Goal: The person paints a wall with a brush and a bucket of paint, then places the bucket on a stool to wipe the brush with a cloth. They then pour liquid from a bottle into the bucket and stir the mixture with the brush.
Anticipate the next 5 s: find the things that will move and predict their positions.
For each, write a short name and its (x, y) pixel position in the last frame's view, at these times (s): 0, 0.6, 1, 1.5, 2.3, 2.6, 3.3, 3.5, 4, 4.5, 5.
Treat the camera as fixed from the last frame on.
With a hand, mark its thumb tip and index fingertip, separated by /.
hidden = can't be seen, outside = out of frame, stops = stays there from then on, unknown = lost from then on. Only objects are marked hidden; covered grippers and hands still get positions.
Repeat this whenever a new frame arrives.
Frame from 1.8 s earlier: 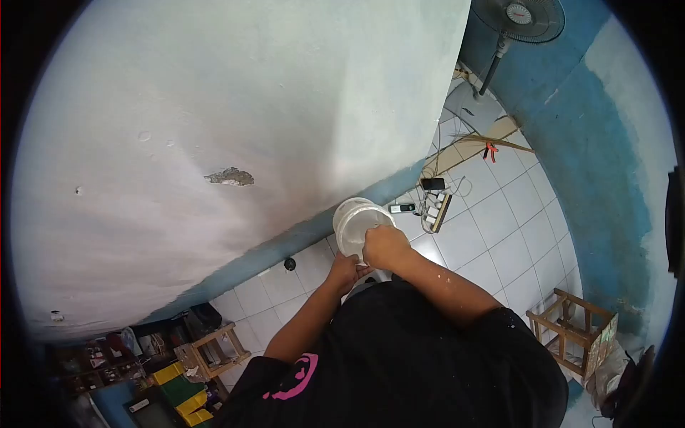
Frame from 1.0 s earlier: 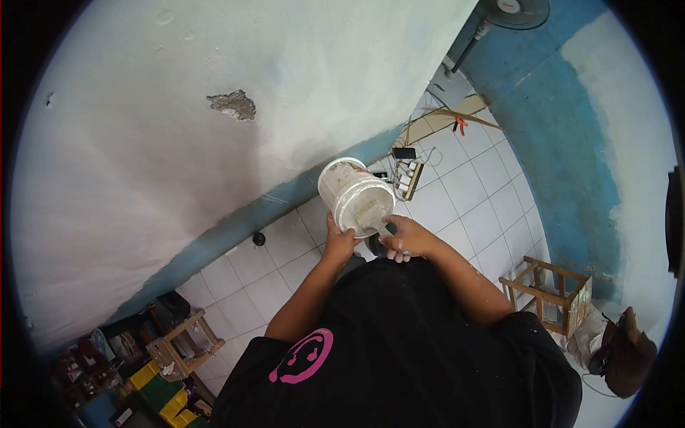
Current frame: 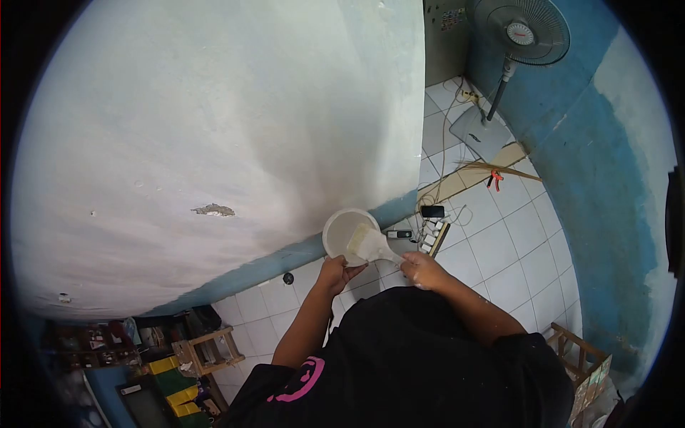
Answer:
white paint bucket: (350, 236) (355, 240) (349, 255) (339, 260) (342, 261) (341, 258) (347, 248) (360, 241) (366, 247) (343, 256) (327, 275)
wide paintbrush: (377, 247) (402, 180) (406, 185) (397, 194) (391, 193) (399, 161) (403, 188) (397, 121) (399, 194) (412, 102) (396, 188)
left hand: (346, 257)/(352, 248) (348, 260)/(355, 254) (340, 275)/(346, 267) (329, 281)/(335, 272) (333, 282)/(338, 271) (332, 280)/(336, 268) (338, 271)/(345, 259) (351, 264)/(357, 252) (360, 272)/(361, 259) (335, 282)/(339, 268) (314, 297)/(318, 282)
right hand: (399, 263)/(402, 268) (411, 196)/(413, 207) (410, 196)/(414, 209) (404, 205)/(407, 219) (400, 206)/(404, 218) (411, 177)/(413, 193) (411, 200)/(412, 214) (425, 144)/(418, 165) (404, 207)/(409, 221) (414, 142)/(404, 160) (398, 199)/(410, 210)

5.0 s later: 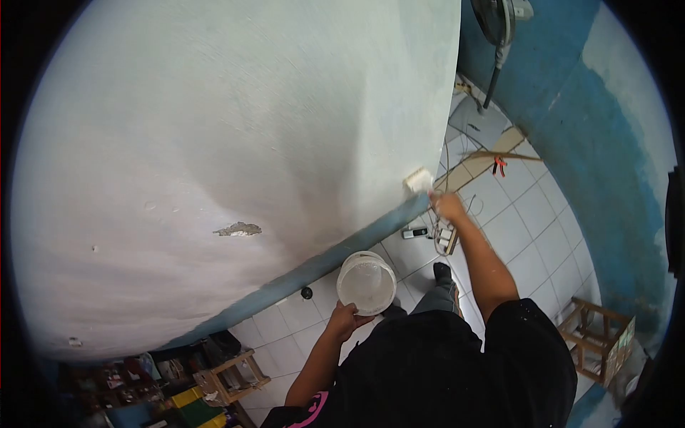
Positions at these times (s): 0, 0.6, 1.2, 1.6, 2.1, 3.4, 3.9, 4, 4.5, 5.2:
white paint bucket: (366, 284) (363, 282) (392, 259) (379, 266) (301, 321) (189, 349) (191, 367) (189, 368) (197, 373) (182, 390)
wide paintbrush: (423, 185) (417, 231) (431, 174) (417, 223) (304, 315) (191, 347) (195, 371) (193, 372) (206, 374) (187, 390)
left hand: (357, 309)/(357, 292) (353, 305)/(352, 290) (385, 279)/(391, 274) (379, 291)/(376, 280) (306, 341)/(304, 333) (191, 362)/(196, 358) (190, 377)/(193, 371) (188, 379)/(192, 373) (199, 382)/(201, 377) (184, 396)/(188, 394)
right hand: (427, 195)/(439, 205) (421, 236)/(427, 240) (445, 186)/(449, 202) (427, 231)/(435, 242) (313, 317)/(334, 317) (181, 354)/(183, 350) (187, 378)/(190, 372) (185, 379)/(188, 374) (198, 377)/(201, 375) (177, 393)/(181, 384)

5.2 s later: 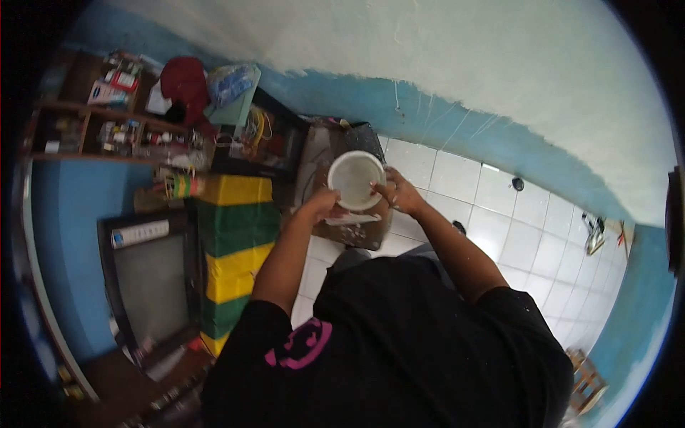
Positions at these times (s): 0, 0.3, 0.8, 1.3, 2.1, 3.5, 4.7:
white paint bucket: (356, 180) (330, 181) stops
wide paintbrush: (369, 187) (338, 187) (331, 180) stops
thin white wiping cloth: (352, 219) (352, 219) (342, 216) (334, 234) (314, 217) (317, 199) (307, 197)
left hand: (339, 195)/(343, 194) (320, 197)/(325, 199) (328, 226)/(324, 208) (309, 236)/(312, 230) (309, 247)/(312, 245) (303, 211)/(309, 217) (300, 207)/(304, 218)
right hand: (373, 184)/(386, 169) (341, 187)/(350, 181) (348, 234)/(354, 237) (337, 251)/(348, 252) (305, 216)/(305, 226) (312, 205)/(302, 218) (298, 202)/(294, 206)

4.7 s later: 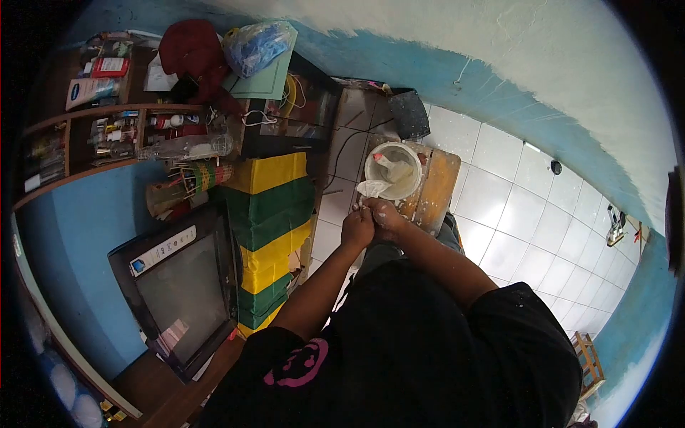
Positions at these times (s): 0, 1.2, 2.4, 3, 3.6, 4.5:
thin white wiping cloth: (370, 192) (382, 208) (383, 209) (386, 209) (384, 211) (384, 221)
left hand: (366, 206)/(367, 215) (377, 206)/(370, 213) (381, 211)/(392, 214) (384, 215)/(386, 220) (380, 214)/(393, 217) (384, 226)/(389, 236)
right hand: (364, 200)/(359, 205) (371, 228)/(371, 225) (384, 210)/(390, 213) (388, 211)/(384, 221) (378, 213)/(374, 220) (379, 205)/(376, 209)

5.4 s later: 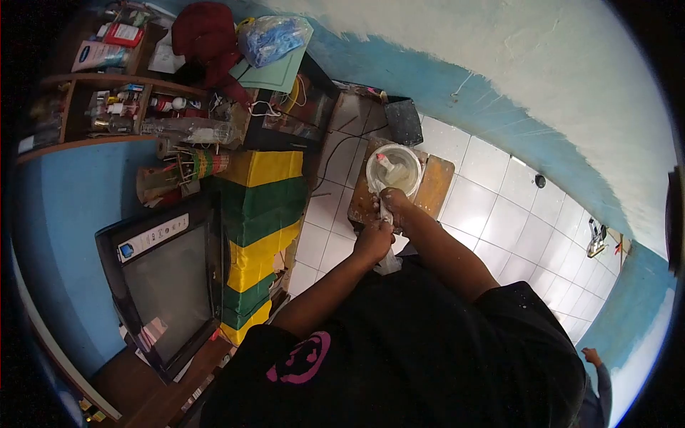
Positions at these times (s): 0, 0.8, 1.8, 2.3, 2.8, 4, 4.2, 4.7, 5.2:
left hand: (387, 225)/(390, 232) (388, 218)/(389, 225) (384, 217)/(389, 222) (382, 217)/(389, 226) (390, 229)/(393, 233) (385, 239)/(384, 248) (382, 240)/(372, 245) (376, 238)/(371, 246) (370, 232)/(378, 239)
right hand: (378, 193)/(374, 195) (378, 189)/(375, 189) (384, 178)/(383, 180) (381, 178)/(378, 179) (384, 174)/(385, 175) (381, 196)/(385, 204) (379, 200)/(389, 204) (380, 184)/(377, 206) (380, 231)/(372, 238)

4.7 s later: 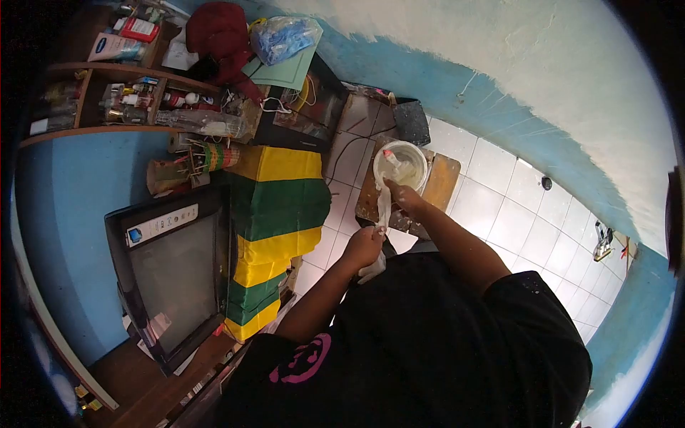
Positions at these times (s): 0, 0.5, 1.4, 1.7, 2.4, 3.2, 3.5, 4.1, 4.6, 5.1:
thin white wiping cloth: (383, 214) (381, 215) (370, 211) (372, 209) (371, 207) (381, 203) (378, 203) (379, 204) (379, 210) (383, 209)
left hand: (382, 230)/(378, 238) (376, 225)/(385, 232) (363, 220)/(377, 223) (364, 220)/(376, 225) (367, 220)/(372, 225) (379, 207)/(378, 222) (372, 209)/(385, 218) (375, 209)/(387, 217) (376, 217)/(385, 230) (387, 219)/(385, 221)
right hand: (387, 178)/(384, 200) (386, 223)/(379, 230) (368, 218)/(360, 224) (364, 223)/(362, 224) (363, 215)/(361, 217) (381, 207)/(378, 214) (375, 208)/(371, 216) (371, 205)/(366, 210) (374, 207)/(372, 208) (386, 207)/(377, 210)

